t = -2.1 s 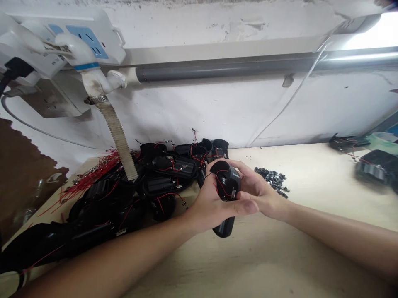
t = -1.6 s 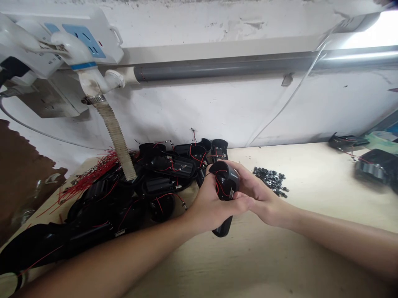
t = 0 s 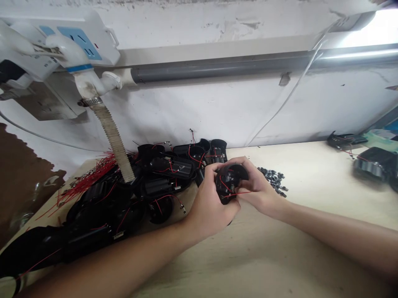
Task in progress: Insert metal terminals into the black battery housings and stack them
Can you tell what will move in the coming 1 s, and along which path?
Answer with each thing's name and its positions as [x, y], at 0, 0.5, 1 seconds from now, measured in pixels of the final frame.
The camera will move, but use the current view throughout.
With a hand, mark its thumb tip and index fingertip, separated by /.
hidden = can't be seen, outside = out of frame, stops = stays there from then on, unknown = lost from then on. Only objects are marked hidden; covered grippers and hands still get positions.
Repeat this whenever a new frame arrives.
black battery housing with red wires: [229, 185] [231, 187] [229, 193]
left hand: [237, 200]/[227, 168] [238, 202]/[230, 169] [243, 206]/[231, 168]
right hand: [236, 192]/[227, 168] [237, 194]/[226, 169] [241, 185]/[221, 162]

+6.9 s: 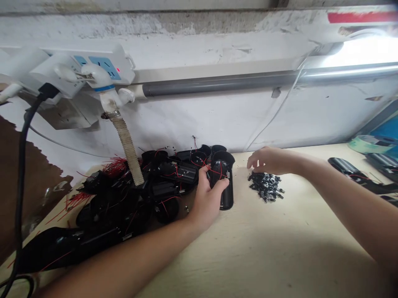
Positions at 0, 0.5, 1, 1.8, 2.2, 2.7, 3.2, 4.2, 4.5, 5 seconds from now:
black battery housing with red wires: [222, 180] [221, 184] [219, 186] [218, 186] [220, 186] [219, 185] [213, 182] [211, 182] [215, 184] [221, 184]
small black terminal piece: hidden hidden hidden hidden [260, 159] [234, 158] [223, 171] [221, 175] [224, 174] hidden
left hand: [227, 178]/[215, 168] [232, 185]/[216, 171] [230, 178]/[216, 173] [228, 176]/[215, 172] [230, 176]/[217, 172] [224, 177]/[212, 170] [218, 174]/[206, 169] [213, 174]/[204, 172] [216, 176]/[208, 170] [226, 183]/[215, 169]
right hand: [256, 169]/[249, 171] [258, 172]/[256, 171] [258, 169]/[251, 170] [238, 175]/[234, 173] [266, 163]/[262, 162] [235, 158]/[236, 161] [221, 170]/[226, 174] [225, 178]/[224, 180] [225, 178]/[226, 173] [228, 185]/[223, 164]

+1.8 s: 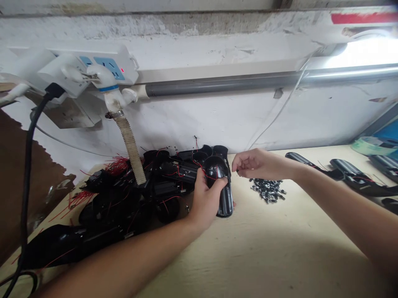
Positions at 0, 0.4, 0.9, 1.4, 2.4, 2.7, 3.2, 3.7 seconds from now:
small black terminal piece: hidden [262, 160] [235, 158] [224, 171] [222, 176] [226, 174] hidden hidden
left hand: [229, 176]/[216, 172] [232, 176]/[218, 172] [226, 177]/[214, 170] [220, 174]/[207, 169] [215, 174]/[206, 172] [217, 176]/[209, 170] [227, 183]/[217, 169] [230, 186]/[220, 171]
right hand: [240, 175]/[236, 173] [268, 164]/[263, 163] [237, 159]/[237, 161] [223, 170]/[227, 174] [226, 178]/[226, 180] [227, 178]/[228, 173] [230, 185]/[225, 164] [232, 185]/[223, 168]

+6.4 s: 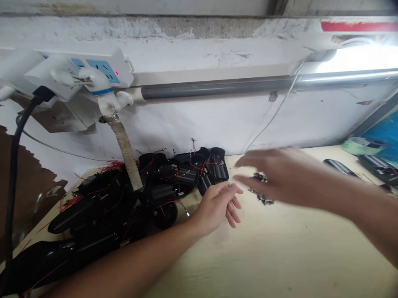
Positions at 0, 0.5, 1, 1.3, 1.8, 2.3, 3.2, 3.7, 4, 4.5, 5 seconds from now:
black battery housing with red wires: hidden [306, 169] [266, 185] [231, 198] [228, 191] [221, 197] [221, 196] [215, 192] stops
small black terminal piece: hidden hidden hidden hidden hidden hidden [238, 177] [223, 178] [225, 179] [226, 178] [225, 182]
right hand: [241, 177]/[245, 176] [283, 161]/[305, 166] unknown

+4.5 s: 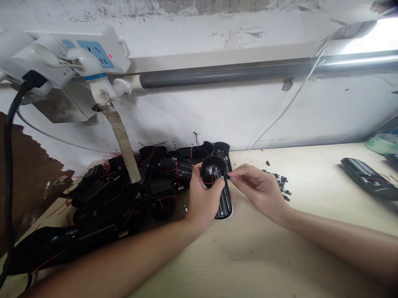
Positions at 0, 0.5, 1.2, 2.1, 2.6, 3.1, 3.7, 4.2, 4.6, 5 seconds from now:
black battery housing with red wires: [218, 187] [217, 187] [218, 187] [217, 188] [218, 189] [223, 196] stops
left hand: [225, 177]/[212, 169] [225, 178]/[212, 168] [226, 177]/[214, 168] [227, 178]/[216, 170] [229, 178]/[219, 174] [232, 187]/[215, 159] [245, 201]/[217, 158] [246, 201]/[224, 160] [256, 205]/[222, 159] [251, 203]/[229, 167]
right hand: [233, 178]/[228, 178] [229, 184]/[228, 181] [231, 183]/[223, 178] [229, 181]/[227, 179] [230, 183]/[231, 180] [235, 189]/[224, 162] [238, 197]/[223, 164] [234, 192]/[222, 163] stops

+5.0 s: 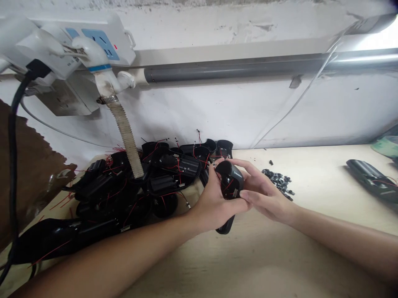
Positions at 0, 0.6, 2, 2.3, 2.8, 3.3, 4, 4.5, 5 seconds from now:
black battery housing with red wires: [228, 195] [228, 195] [232, 183] [234, 183] [236, 186] [227, 189] [223, 187] stops
left hand: [255, 202]/[233, 165] [257, 202]/[237, 175] [238, 194]/[227, 164] [240, 197]/[229, 165] [241, 200]/[231, 168] [240, 193]/[225, 167] [234, 188]/[222, 171] stops
right hand: [238, 192]/[227, 163] [237, 191]/[226, 162] [238, 189]/[233, 165] [242, 193]/[238, 169] [242, 193]/[240, 170] [241, 186]/[232, 159] [239, 184]/[232, 157] [238, 182]/[237, 170] [237, 178]/[239, 181]

